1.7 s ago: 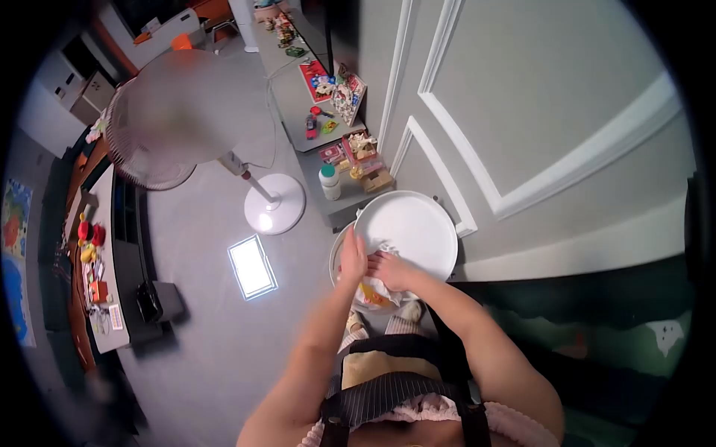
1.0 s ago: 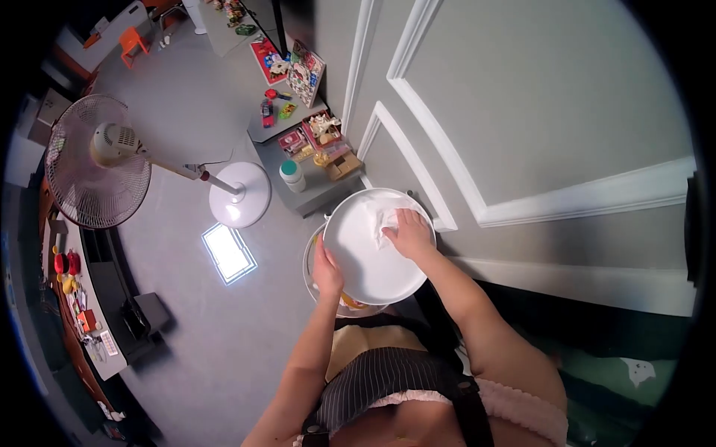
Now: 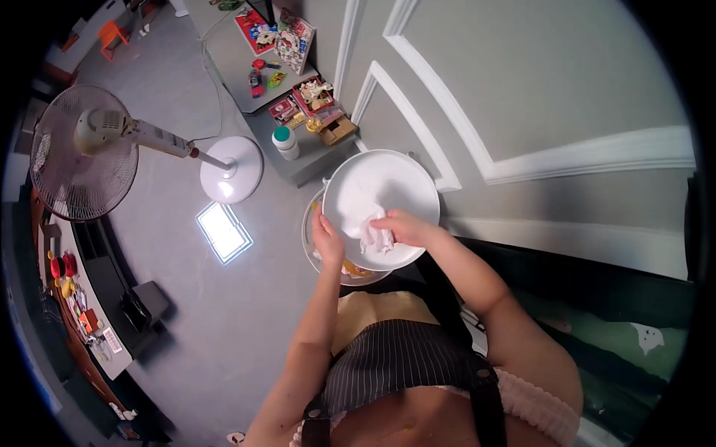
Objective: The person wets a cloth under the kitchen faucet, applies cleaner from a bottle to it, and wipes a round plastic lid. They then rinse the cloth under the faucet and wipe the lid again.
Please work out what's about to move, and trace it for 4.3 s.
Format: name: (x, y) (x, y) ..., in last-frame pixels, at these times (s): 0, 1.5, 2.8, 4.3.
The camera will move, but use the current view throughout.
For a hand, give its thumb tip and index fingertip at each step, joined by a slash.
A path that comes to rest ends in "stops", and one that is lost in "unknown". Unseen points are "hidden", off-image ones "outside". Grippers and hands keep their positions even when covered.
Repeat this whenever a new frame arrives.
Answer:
white wiping cloth: (375, 231) (342, 187) hidden (431, 231)
left hand: (323, 216)/(322, 205) (320, 216)/(320, 207) (305, 201)/(314, 192) (335, 192)/(328, 182)
right hand: (373, 227)/(369, 228) (347, 195)/(343, 185) (323, 239)/(330, 235) (432, 220)/(439, 208)

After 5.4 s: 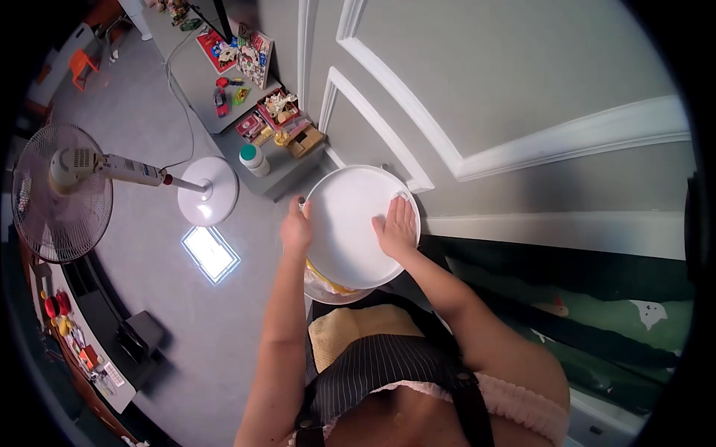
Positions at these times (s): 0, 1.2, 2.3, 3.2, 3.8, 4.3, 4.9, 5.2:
white round tiered cart: (360, 228) (355, 236) (346, 243) (367, 236) stops
white wiping cloth: (401, 200) (292, 218) (368, 198) (410, 249) (411, 272) (416, 247) (423, 261) (397, 266)
left hand: (308, 202)/(300, 198) (306, 220)/(301, 219) (287, 229)/(283, 219) (311, 215)/(302, 209) (316, 217)/(310, 215) (315, 219)/(305, 216) stops
right hand: (373, 217)/(396, 196) (310, 216)/(297, 217) (363, 191)/(368, 176) (416, 258)/(426, 247) (414, 283)/(419, 271) (419, 253)/(418, 255) (419, 275)/(425, 262) (401, 273)/(402, 272)

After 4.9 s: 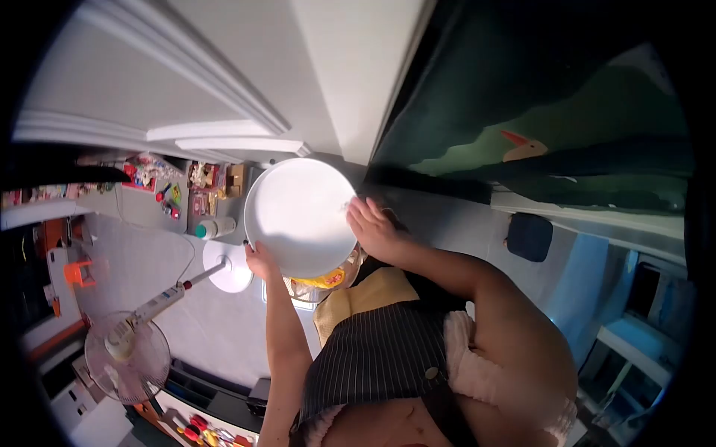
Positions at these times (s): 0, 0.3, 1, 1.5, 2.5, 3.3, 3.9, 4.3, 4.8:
white round tiered cart: (301, 220) (302, 221) (302, 223) (295, 225) (292, 225) (278, 247) (295, 242) (288, 243) (294, 229)
white wiping cloth: (348, 208) (341, 225) (330, 261) (266, 187) (251, 234) (242, 271) (248, 260) (282, 266) (331, 274)
left hand: (256, 241)/(252, 243) (254, 241)/(251, 244) (254, 240)/(248, 242) (243, 242)/(246, 241) (239, 246)/(247, 241) (250, 302)/(255, 291) (287, 289)/(277, 285) (282, 289)/(272, 285) (278, 286)/(272, 280)
right hand: (355, 223)/(351, 207) (348, 228)/(351, 225) (333, 257)/(334, 257) (269, 191)/(268, 187) (249, 232)/(256, 231) (245, 271)/(242, 266) (253, 261)/(254, 259) (316, 287)/(314, 285) (344, 274)/(342, 270)

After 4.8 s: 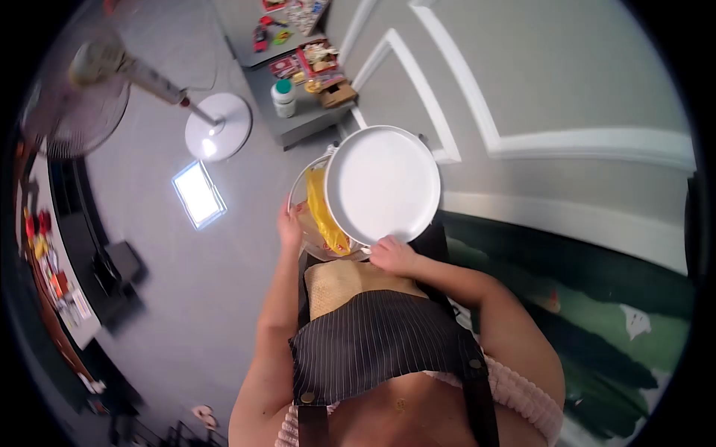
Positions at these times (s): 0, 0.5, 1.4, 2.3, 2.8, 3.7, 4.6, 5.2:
white round tiered cart: (377, 190) (379, 189) (362, 209) (350, 210) (349, 209) (357, 208) (357, 205) (362, 201)
white wiping cloth: (367, 250) (447, 224) (423, 191) (386, 154) (346, 147) (343, 205) (384, 165) (345, 150)
left hand: (294, 206)/(291, 195) (337, 203)/(309, 186) (302, 198)/(305, 170) (297, 182)/(302, 167) (298, 184)/(302, 171) (302, 187)/(304, 176) (303, 187)/(303, 176) (309, 182)/(307, 172)
right hand: (379, 261)/(381, 257) (446, 230)/(450, 226) (424, 195)/(418, 199) (387, 158)/(387, 164) (362, 153)/(358, 149) (327, 224)/(330, 224) (382, 180)/(386, 178) (342, 159)/(344, 154)

